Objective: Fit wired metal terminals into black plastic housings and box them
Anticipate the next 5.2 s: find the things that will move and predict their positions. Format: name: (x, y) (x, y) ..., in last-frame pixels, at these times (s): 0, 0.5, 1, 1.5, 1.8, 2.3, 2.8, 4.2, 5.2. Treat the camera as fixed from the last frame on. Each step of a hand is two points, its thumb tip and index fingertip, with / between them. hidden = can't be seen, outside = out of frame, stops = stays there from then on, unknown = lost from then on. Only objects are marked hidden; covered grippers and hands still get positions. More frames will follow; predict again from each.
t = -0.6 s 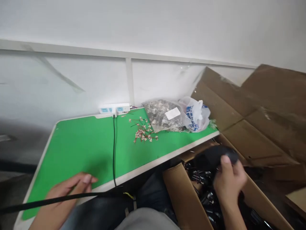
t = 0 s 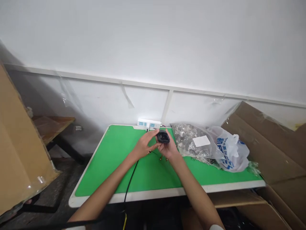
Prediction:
black plastic housing: (163, 137) (149, 136) (155, 142) (155, 144) (154, 142) (145, 132) (148, 134) (159, 147) (158, 143)
wired metal terminal: hidden hidden hidden hidden (161, 153) (152, 138) (153, 137) (165, 162) hidden
left hand: (160, 145)/(160, 131) (146, 139)/(150, 129) (150, 142)/(156, 136) (152, 146)/(157, 139) (152, 144)/(155, 137) (147, 133)/(146, 132) (149, 134)/(148, 132) (155, 151)/(161, 141) (158, 150)/(158, 138)
right hand: (164, 129)/(159, 132) (162, 130)/(155, 140) (162, 159)/(161, 156) (162, 158)/(160, 158) (162, 153)/(160, 155) (154, 140)/(153, 136) (153, 136)/(153, 137) (161, 146)/(162, 148) (159, 141)/(159, 142)

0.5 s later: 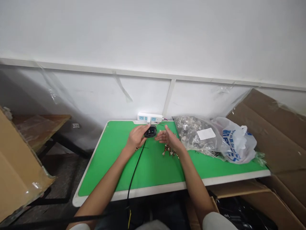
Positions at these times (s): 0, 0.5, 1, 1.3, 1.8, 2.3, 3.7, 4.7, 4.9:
black plastic housing: (151, 132) (157, 138) (158, 140) (156, 137) (147, 127) (149, 129) (162, 142) (160, 139) (160, 140)
wired metal terminal: hidden hidden hidden (164, 148) (154, 133) (155, 132) (169, 158) hidden hidden
left hand: (148, 135)/(151, 125) (152, 138)/(158, 131) (155, 141)/(159, 134) (154, 139)/(158, 133) (148, 129)/(147, 127) (151, 129)/(150, 127) (158, 147)/(164, 136) (160, 145)/(160, 133) (161, 147)/(160, 134)
right hand: (164, 124)/(158, 135) (166, 155)/(164, 151) (165, 153)/(163, 153) (165, 148)/(163, 150) (156, 135)/(155, 131) (155, 131)/(155, 132) (164, 142)/(165, 144) (162, 137)/(162, 137) (161, 138)/(162, 138)

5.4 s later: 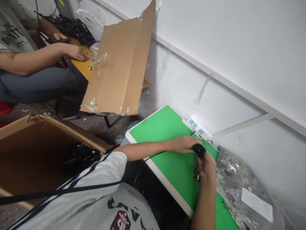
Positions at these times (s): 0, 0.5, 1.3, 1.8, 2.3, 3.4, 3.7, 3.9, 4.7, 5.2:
black plastic housing: (199, 151) (199, 146) (199, 147) (199, 147) (198, 147) (200, 146) (201, 142) (202, 137) (181, 122) (179, 123)
wired metal terminal: hidden (204, 165) (200, 164) (200, 165) hidden (193, 164) (191, 161) (202, 153) (207, 148) (203, 152)
left hand: (197, 154)/(203, 145) (196, 151)/(201, 141) (195, 151)/(201, 142) (195, 151)/(201, 143) (194, 150)/(202, 142) (196, 150)/(200, 141) (198, 148)/(203, 137) (198, 142)/(207, 133) (180, 127)/(178, 120) (189, 128)/(186, 122)

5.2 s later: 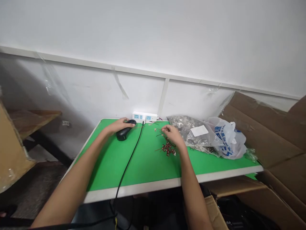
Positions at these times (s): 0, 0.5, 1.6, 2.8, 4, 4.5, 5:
black plastic housing: (125, 130) (149, 140) (150, 141) (151, 147) (149, 148) (149, 145) (151, 142)
wired metal terminal: hidden (164, 147) (162, 131) (151, 133) (151, 133) hidden hidden
left hand: (136, 126)/(132, 124) (152, 127)/(150, 132) (155, 131)/(152, 132) (152, 130)/(151, 137) (152, 130)/(150, 137) (153, 131)/(151, 137) (153, 143)/(154, 140)
right hand: (164, 130)/(163, 132) (165, 146)/(167, 146) (166, 131)/(166, 130) (152, 133)/(151, 134) (152, 133)/(153, 134) (153, 133)/(151, 134) (152, 143)/(154, 142)

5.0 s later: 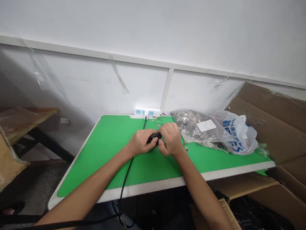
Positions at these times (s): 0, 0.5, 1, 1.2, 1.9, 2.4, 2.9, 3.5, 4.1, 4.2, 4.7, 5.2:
black plastic housing: (154, 138) (154, 139) (153, 139) (153, 139) (153, 139) (152, 121) (158, 122) (158, 117) (159, 117) (159, 117) (156, 118) (155, 119)
left hand: (157, 139)/(158, 136) (157, 139)/(157, 137) (156, 140)/(157, 138) (156, 140)/(156, 138) (155, 140)/(152, 140) (144, 117)/(144, 120) (153, 121)/(153, 126) (156, 126)/(157, 130) (157, 129)/(157, 133) (157, 129)/(156, 134) (156, 128)/(155, 134) (154, 128)/(155, 134)
right hand: (156, 139)/(157, 137) (157, 139)/(158, 138) (156, 139)/(157, 138) (156, 139)/(157, 139) (157, 140)/(157, 141) (158, 124)/(165, 118) (165, 121)/(168, 117) (160, 131)/(159, 129) (158, 134)/(158, 131) (158, 134)/(159, 131) (157, 133)/(156, 129) unknown

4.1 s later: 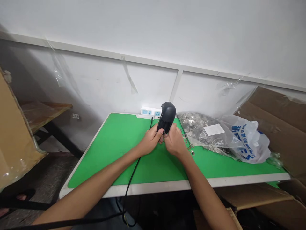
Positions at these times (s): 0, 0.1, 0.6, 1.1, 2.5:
left hand: (164, 129)/(163, 134) (164, 129)/(163, 134) (163, 128)/(161, 135) (161, 128)/(161, 134) (159, 122)/(160, 132)

